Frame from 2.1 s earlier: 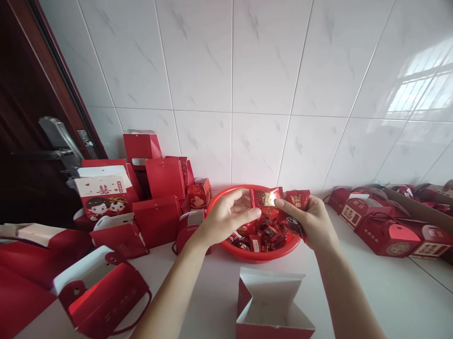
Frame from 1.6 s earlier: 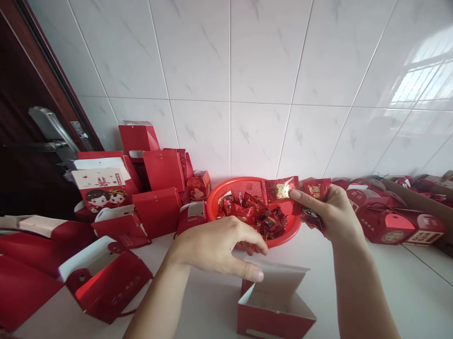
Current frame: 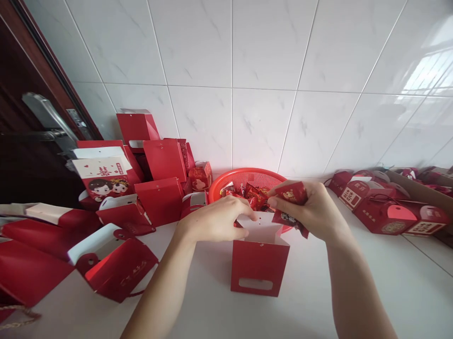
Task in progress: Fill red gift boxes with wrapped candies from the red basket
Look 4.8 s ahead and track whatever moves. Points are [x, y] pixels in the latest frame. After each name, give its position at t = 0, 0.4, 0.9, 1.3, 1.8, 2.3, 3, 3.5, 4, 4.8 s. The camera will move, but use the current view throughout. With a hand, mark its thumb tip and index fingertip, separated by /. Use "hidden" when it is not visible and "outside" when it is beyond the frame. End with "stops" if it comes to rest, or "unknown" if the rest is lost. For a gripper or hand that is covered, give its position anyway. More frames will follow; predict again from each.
red gift box with window: [259, 260] [259, 267] [259, 267] [259, 267] [259, 267] [259, 267] [257, 258] [256, 261] [255, 261] [255, 220]
red candy packet with gold lettering: [290, 194] [285, 185] [306, 184] [306, 184] [306, 187] [317, 193] [293, 202] [261, 213] hidden hidden
dark wrapped candy: [292, 221] [273, 210] [270, 191] [271, 190] [270, 193] [275, 207] hidden hidden hidden hidden
left hand: [245, 233]/[258, 226] [276, 208]/[256, 222] [268, 190]/[254, 210] [267, 189]/[250, 209] [264, 187]/[266, 197] [259, 210]/[264, 205] [243, 224]/[253, 224] [245, 232]/[254, 226] [241, 230]/[258, 226] [238, 171]/[239, 172]
right hand: [268, 199]/[269, 204] [264, 180]/[268, 190] [276, 195]/[277, 189] [276, 198]/[276, 187] [277, 205]/[274, 187] [287, 203]/[298, 215] [286, 193]/[291, 199] [259, 215]/[262, 220] [261, 216]/[255, 221] [266, 195]/[253, 184]

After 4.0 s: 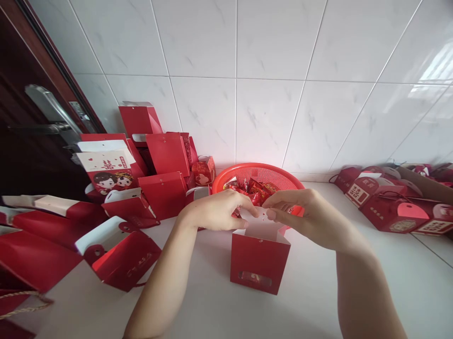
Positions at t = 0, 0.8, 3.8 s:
red gift box with window: [259, 256] [261, 216] [274, 195]
left hand: [245, 225]/[262, 221] [243, 164]/[244, 166] [201, 261]/[203, 279]
right hand: [267, 211]/[260, 216] [272, 190]/[259, 178] [292, 172]/[286, 172]

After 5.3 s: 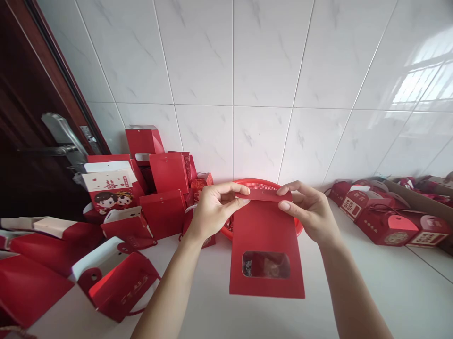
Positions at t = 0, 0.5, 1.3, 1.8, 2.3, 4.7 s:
red gift box with window: [266, 245] [269, 238] [272, 228] [269, 228] [269, 231] hidden
left hand: [249, 197]/[249, 196] [248, 197]/[251, 190] [250, 195]/[250, 188] [250, 193]/[246, 197] [252, 194]/[251, 192] [149, 224]/[154, 219]
right hand: [280, 200]/[280, 198] [284, 193]/[286, 193] [288, 189]/[288, 202] [286, 188]/[285, 201] [291, 195]/[288, 204] unknown

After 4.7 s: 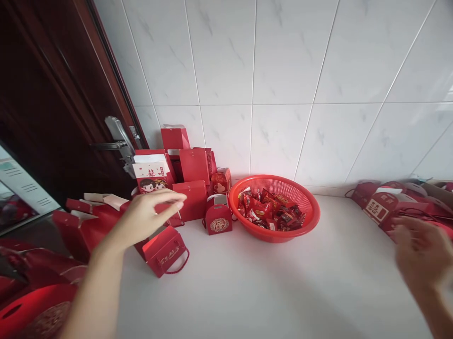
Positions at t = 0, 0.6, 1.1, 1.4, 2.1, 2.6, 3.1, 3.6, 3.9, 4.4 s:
red gift box with gold emblem and cord handles: [219, 215] [219, 221] [245, 262] [266, 254] [259, 260] [254, 263] [250, 277] [255, 272] [250, 264] [250, 264]
left hand: [184, 202]/[186, 200] [223, 215]/[218, 223] [253, 243]/[247, 253] [269, 264]/[267, 272] [253, 248]/[252, 257] [252, 289]/[255, 249] [252, 310]/[251, 254] [260, 301]/[255, 249] [257, 277]/[255, 245] [264, 208]/[269, 212]

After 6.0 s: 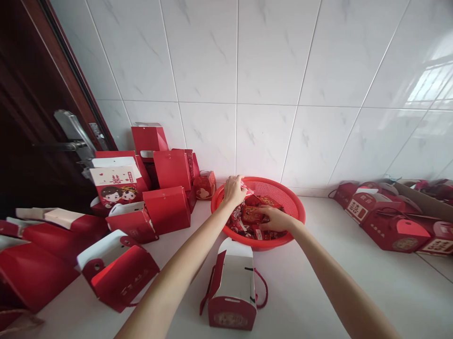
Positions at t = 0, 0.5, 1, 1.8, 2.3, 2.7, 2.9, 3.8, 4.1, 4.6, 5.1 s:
shiny red snack packet: [246, 191] [247, 201] [251, 195] [255, 199] [255, 199] [255, 199] [255, 199] [255, 199] [255, 199] hidden hidden
red and white candy packet: hidden hidden hidden hidden [266, 196] [268, 198] [263, 201] [276, 189] [274, 190] [274, 190] [280, 190]
red candy packet with gold pattern: hidden hidden hidden hidden hidden hidden hidden hidden hidden [249, 204] [257, 192]
left hand: [241, 188]/[244, 178] [237, 196]/[241, 194] [242, 193]/[243, 183] [251, 219]/[249, 212] [263, 196]/[259, 190] [266, 203]/[256, 204] [266, 191]/[262, 198] [242, 207]/[240, 206] [239, 211]/[243, 205] [255, 204]/[249, 205] [264, 182]/[260, 187]
right hand: [260, 228]/[250, 212] [256, 230]/[252, 227] [257, 232]/[251, 225] [254, 217]/[249, 209] [267, 191]/[263, 198] [270, 190]/[267, 197] [262, 197]/[263, 198] [275, 188]/[274, 190] [273, 189]/[273, 191] [273, 191]/[274, 191] [273, 195]/[278, 190]

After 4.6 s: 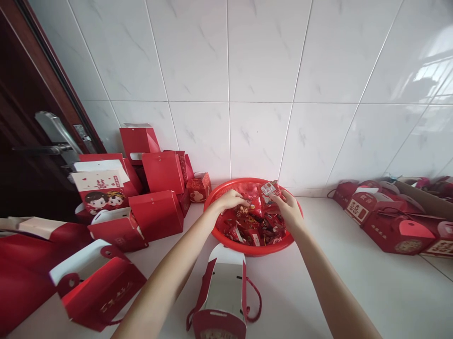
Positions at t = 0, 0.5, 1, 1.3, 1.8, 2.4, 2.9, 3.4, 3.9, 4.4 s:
red candy packet with gold pattern: [244, 207] [251, 195] [260, 197] [258, 198] [259, 197] [255, 198] [256, 202] stops
left hand: [250, 207]/[245, 208] [259, 184]/[256, 189] [267, 185]/[258, 192] [266, 184]/[256, 195] [261, 183]/[259, 190] [261, 183]/[250, 194] [264, 186]/[257, 195] [264, 185]/[258, 194] [263, 184]/[256, 194] [262, 183]/[259, 189]
right hand: [269, 194]/[270, 193] [269, 198]/[274, 193] [267, 194]/[269, 191] [263, 198]/[267, 192] [264, 197]/[267, 191] [268, 196]/[264, 190] [260, 199]/[261, 190] [258, 205]/[261, 190] [258, 205]/[262, 188] [259, 201]/[263, 191]

